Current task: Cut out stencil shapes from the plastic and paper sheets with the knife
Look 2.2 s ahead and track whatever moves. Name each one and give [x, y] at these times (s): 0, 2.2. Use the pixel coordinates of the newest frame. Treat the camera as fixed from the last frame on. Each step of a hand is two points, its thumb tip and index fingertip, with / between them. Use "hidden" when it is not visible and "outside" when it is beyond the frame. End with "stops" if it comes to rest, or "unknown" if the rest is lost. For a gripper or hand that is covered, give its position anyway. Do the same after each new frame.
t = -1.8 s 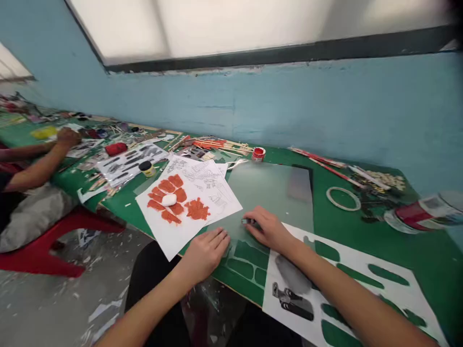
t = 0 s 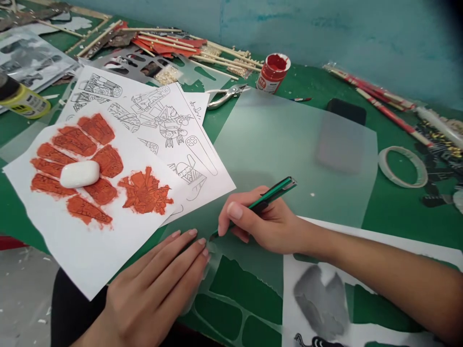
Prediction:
green utility knife: [262, 202] [440, 343]
left hand: [189, 269]/[207, 255] [211, 236]/[211, 215]
right hand: [220, 209]/[227, 241] [399, 314]/[388, 285]

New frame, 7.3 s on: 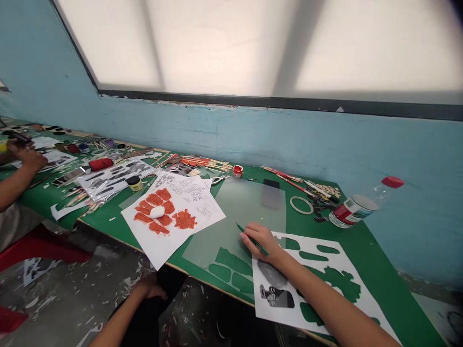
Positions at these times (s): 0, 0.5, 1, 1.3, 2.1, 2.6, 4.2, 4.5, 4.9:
green utility knife: [252, 241] [251, 239] [251, 239] [250, 240] [250, 239] [250, 239] [249, 238] [248, 234] [246, 232]
left hand: [162, 281]/[159, 274] [162, 285]/[158, 278] [163, 281]/[159, 275] [163, 286]/[159, 279] [163, 286]/[159, 279] [163, 285]/[160, 278] [164, 285]/[161, 276] [179, 294]/[175, 282] [191, 287]/[186, 272]
right hand: [237, 240]/[238, 235] [236, 239]/[240, 238] [236, 239]/[239, 237] [235, 239]/[239, 237] [236, 239]/[240, 239] [235, 239]/[238, 237] [235, 239]/[235, 232] [234, 238]/[232, 228] [232, 236]/[230, 225]

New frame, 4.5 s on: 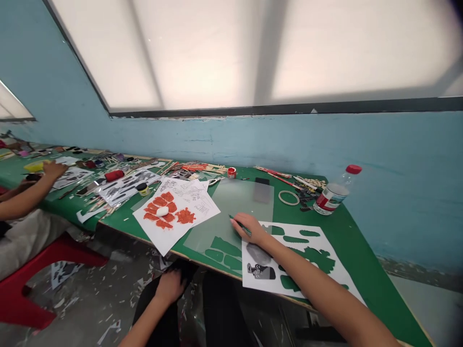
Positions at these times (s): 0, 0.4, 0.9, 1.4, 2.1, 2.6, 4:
green utility knife: [241, 226] [239, 224] [241, 227] [243, 229] [224, 218] [228, 220] [233, 234]
left hand: [186, 285]/[182, 275] [193, 271]/[189, 260] [210, 248]/[206, 236] [212, 250]/[209, 240] [210, 245]/[208, 239] [203, 240]/[206, 235] [203, 237]/[206, 234]
right hand: [228, 229]/[227, 221] [226, 228]/[225, 219] [228, 229]/[227, 220] [231, 231]/[231, 227] [215, 213]/[217, 232] [215, 219]/[216, 233] [215, 233]/[223, 244]

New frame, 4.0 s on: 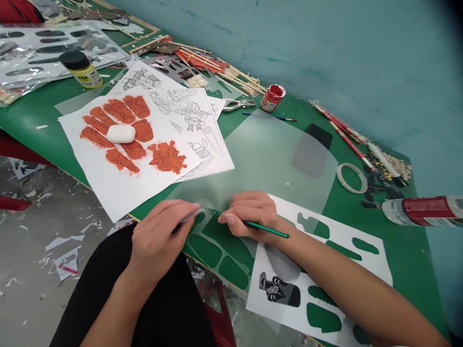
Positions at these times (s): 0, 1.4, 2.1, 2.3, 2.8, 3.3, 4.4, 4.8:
green utility knife: [253, 225] [259, 205] [252, 194] [254, 200] [260, 200] [260, 201] [255, 215] [256, 212]
left hand: [193, 209]/[200, 210] [198, 211]/[204, 211] [198, 202]/[209, 202] [196, 204]/[209, 202] [195, 206]/[209, 203] [193, 207]/[209, 201] [197, 206]/[208, 205] [198, 206]/[208, 205]
right hand: [220, 216]/[226, 228] [230, 195]/[230, 216] [218, 189]/[232, 208] [221, 191]/[230, 213] [224, 191]/[232, 214] [222, 195]/[233, 214] [219, 210]/[233, 221] [219, 212]/[224, 214]

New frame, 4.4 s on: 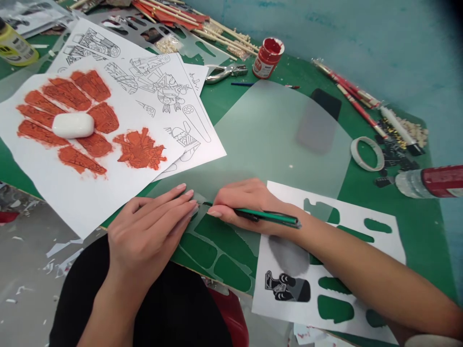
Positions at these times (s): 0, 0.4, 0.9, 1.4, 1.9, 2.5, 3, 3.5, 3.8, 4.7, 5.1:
green utility knife: [255, 214] [256, 210] [260, 199] [259, 164] [259, 164] [259, 162] [251, 158] [211, 167] [212, 167] [199, 163] [211, 167]
translucent plastic stencil sheet: [258, 173] [258, 173] [258, 173] [258, 174] [253, 178] [259, 180] [252, 177] [245, 167] [237, 163] stops
left hand: [185, 206]/[197, 205] [187, 206]/[197, 205] [187, 216]/[197, 213] [171, 245]/[199, 234] [177, 231]/[194, 226] [176, 223]/[172, 235] [183, 221]/[179, 237] [184, 221]/[172, 249] [187, 219]/[176, 245] [191, 220]/[180, 242] [182, 224]/[176, 245]
right hand: [208, 214]/[228, 222] [209, 216]/[217, 214] [202, 221]/[223, 213] [220, 181]/[236, 199] [211, 176]/[228, 193] [223, 160]/[225, 189] [206, 166]/[212, 191] [165, 203]/[190, 206] [169, 203]/[184, 211] [153, 195]/[192, 207] [164, 203]/[197, 211]

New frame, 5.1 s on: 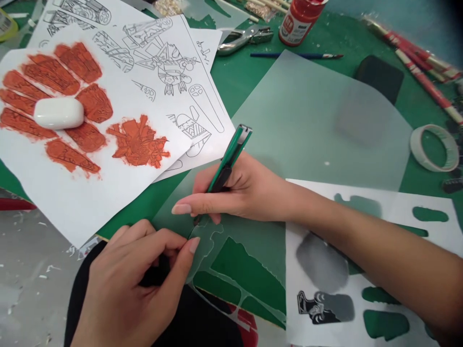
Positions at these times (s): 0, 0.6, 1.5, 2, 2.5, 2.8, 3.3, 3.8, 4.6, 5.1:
green utility knife: [226, 169] [238, 176] [227, 169] [241, 184] [252, 196] [249, 190] [252, 188] [246, 182] [241, 177] [244, 175]
left hand: [188, 236]/[181, 259] [185, 238]/[180, 265] [185, 236]/[181, 261] [184, 233]/[182, 262] [182, 236]/[181, 262] [181, 237]/[180, 262] [182, 234]/[182, 264] [184, 235]/[184, 263] [182, 236]/[189, 249] [183, 242]/[191, 252]
right hand: [161, 224]/[208, 225] [160, 213]/[215, 218] [149, 198]/[212, 215] [179, 191]/[223, 215] [181, 201]/[231, 214] [173, 210]/[228, 217] [174, 218]/[228, 219] [174, 232]/[222, 225] [167, 238]/[212, 224] [168, 238]/[217, 224]

